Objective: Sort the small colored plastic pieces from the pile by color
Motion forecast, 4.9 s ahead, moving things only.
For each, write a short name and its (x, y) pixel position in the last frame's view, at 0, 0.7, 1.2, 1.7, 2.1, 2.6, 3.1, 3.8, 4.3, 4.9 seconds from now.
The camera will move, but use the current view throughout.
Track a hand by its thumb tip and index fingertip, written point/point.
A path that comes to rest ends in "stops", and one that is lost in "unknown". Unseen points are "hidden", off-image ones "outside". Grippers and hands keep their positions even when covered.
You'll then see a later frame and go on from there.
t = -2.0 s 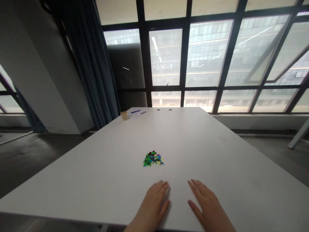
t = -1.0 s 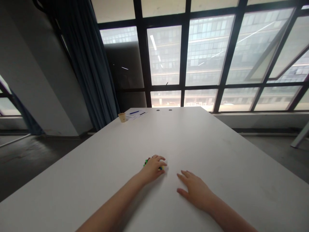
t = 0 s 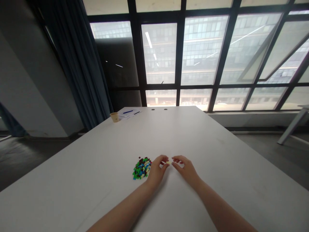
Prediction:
pale yellow plastic piece: (168, 162) (172, 157) (169, 157) stops
small blue plastic piece: hidden hidden hidden (168, 167) (170, 168) (171, 167) (181, 155) stops
red plastic piece: hidden hidden hidden hidden hidden hidden hidden hidden (159, 161) (167, 166)
left hand: (168, 163)/(168, 161) (164, 164)/(164, 157) (160, 172)/(161, 172) (169, 167)/(169, 166) (168, 168)/(168, 163) (168, 166)/(168, 166) (158, 166)/(161, 166) (153, 165)/(156, 166) (160, 163)/(161, 161) (167, 165)/(165, 163)
right hand: (173, 163)/(172, 160) (173, 157)/(173, 157) (174, 157)/(173, 156) (177, 164)/(173, 163) (172, 167)/(170, 165) (173, 166)/(172, 167) (184, 155)/(183, 155) (180, 164)/(175, 161) (178, 168)/(172, 166) (175, 166)/(171, 165)

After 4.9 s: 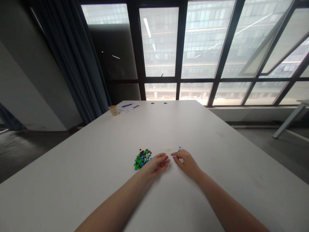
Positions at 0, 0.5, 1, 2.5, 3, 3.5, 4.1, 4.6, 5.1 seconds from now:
red plastic piece: (167, 157) (169, 158) (193, 148) stops
small blue plastic piece: hidden hidden (151, 158) (168, 158) (183, 150) stops
dark brown plastic piece: hidden hidden hidden hidden hidden hidden (169, 157) (170, 158) (172, 162)
left hand: (167, 156)/(165, 155) (170, 158)/(168, 157) (151, 161)/(153, 159) (167, 158)/(166, 151) (159, 155)/(162, 153) (154, 156)/(158, 158) (168, 158)/(169, 156) (169, 158)/(170, 158) (155, 157)/(157, 155)
right hand: (175, 157)/(171, 157) (171, 159)/(169, 158) (194, 148)/(192, 147) (171, 158)/(169, 155) (184, 150)/(183, 150) (186, 148)/(184, 148) (171, 158)/(170, 155) (171, 158)/(170, 157) (174, 162)/(172, 163)

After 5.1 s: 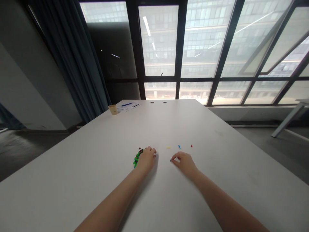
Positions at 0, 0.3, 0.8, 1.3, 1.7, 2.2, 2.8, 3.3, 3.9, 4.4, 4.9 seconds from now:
light blue plastic piece: hidden hidden hidden hidden (163, 153) (167, 154) (180, 146) (181, 148) (181, 148) hidden hidden
left hand: (154, 155)/(157, 154) (151, 156)/(153, 154) (148, 155)/(153, 154) (150, 155)/(154, 155) (163, 154)/(163, 152) (168, 156)/(168, 151) (160, 156)/(160, 151) (149, 169)/(148, 164) (152, 160)/(152, 159) (163, 153)/(165, 150) (166, 156)/(167, 150)
right hand: (173, 160)/(172, 161) (172, 162)/(171, 163) (177, 155)/(176, 156) (176, 156)/(175, 157) (176, 156)/(175, 156) (173, 157)/(171, 155) (181, 148)/(180, 146) (185, 149)/(184, 147) (182, 151)/(180, 149) (179, 152)/(176, 151) (173, 158)/(171, 154)

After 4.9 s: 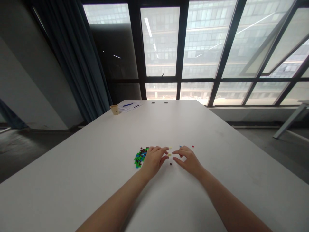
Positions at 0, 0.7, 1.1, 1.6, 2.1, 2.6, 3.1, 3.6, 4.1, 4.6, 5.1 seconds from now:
pale yellow plastic piece: hidden hidden hidden hidden (166, 155) (168, 156) (170, 155) (172, 150) stops
left hand: (167, 156)/(169, 150) (152, 173)/(151, 168) (148, 171)/(149, 170) (162, 159)/(163, 158) (168, 154)/(165, 152) (169, 157)/(166, 152) (163, 156)/(164, 150) (148, 150)/(151, 148) (152, 154)/(156, 154) (155, 153)/(157, 154) (160, 149)/(160, 147)
right hand: (175, 158)/(172, 154) (173, 150)/(172, 150) (174, 151)/(173, 150) (176, 153)/(174, 152) (175, 152)/(173, 152) (171, 157)/(169, 155) (172, 156)/(171, 156) (174, 150)/(173, 150) (181, 150)/(179, 151) (180, 152)/(178, 153) (180, 153)/(177, 153)

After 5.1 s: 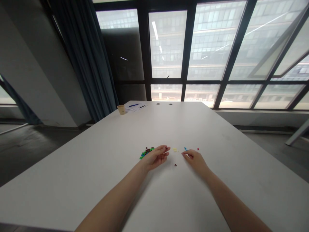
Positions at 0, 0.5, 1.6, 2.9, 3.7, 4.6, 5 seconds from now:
dark brown plastic piece: (167, 149) (168, 151) (179, 167) stops
pale yellow plastic piece: hidden hidden (165, 159) (173, 157) (179, 152) (176, 152) (175, 151)
left hand: (166, 149)/(165, 147) (167, 150)/(167, 149) (158, 150)/(161, 149) (173, 158)/(173, 158) (157, 148)/(158, 150) (160, 153)/(161, 154) (160, 153)/(161, 154)
right hand: (185, 154)/(182, 155) (183, 154)/(180, 154) (182, 166)/(180, 168) (178, 160)/(176, 156) (181, 152)/(180, 152) (182, 157)/(177, 152) (179, 156)/(176, 152)

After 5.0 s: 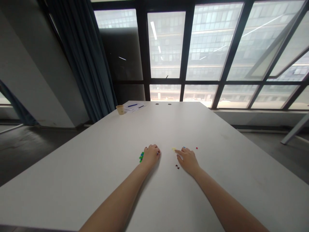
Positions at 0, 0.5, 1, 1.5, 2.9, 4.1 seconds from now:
pale yellow plastic piece: hidden hidden hidden (171, 153) (177, 155) (175, 153)
left hand: (159, 153)/(160, 154) (159, 153)/(160, 153) (159, 153)/(160, 153) (169, 154)/(172, 153) (156, 150)/(157, 149) (169, 153)/(171, 152)
right hand: (179, 155)/(175, 151) (178, 159)/(175, 154) (176, 158)/(173, 154) (181, 155)/(177, 153) (180, 154)/(178, 155) (197, 147)/(194, 146)

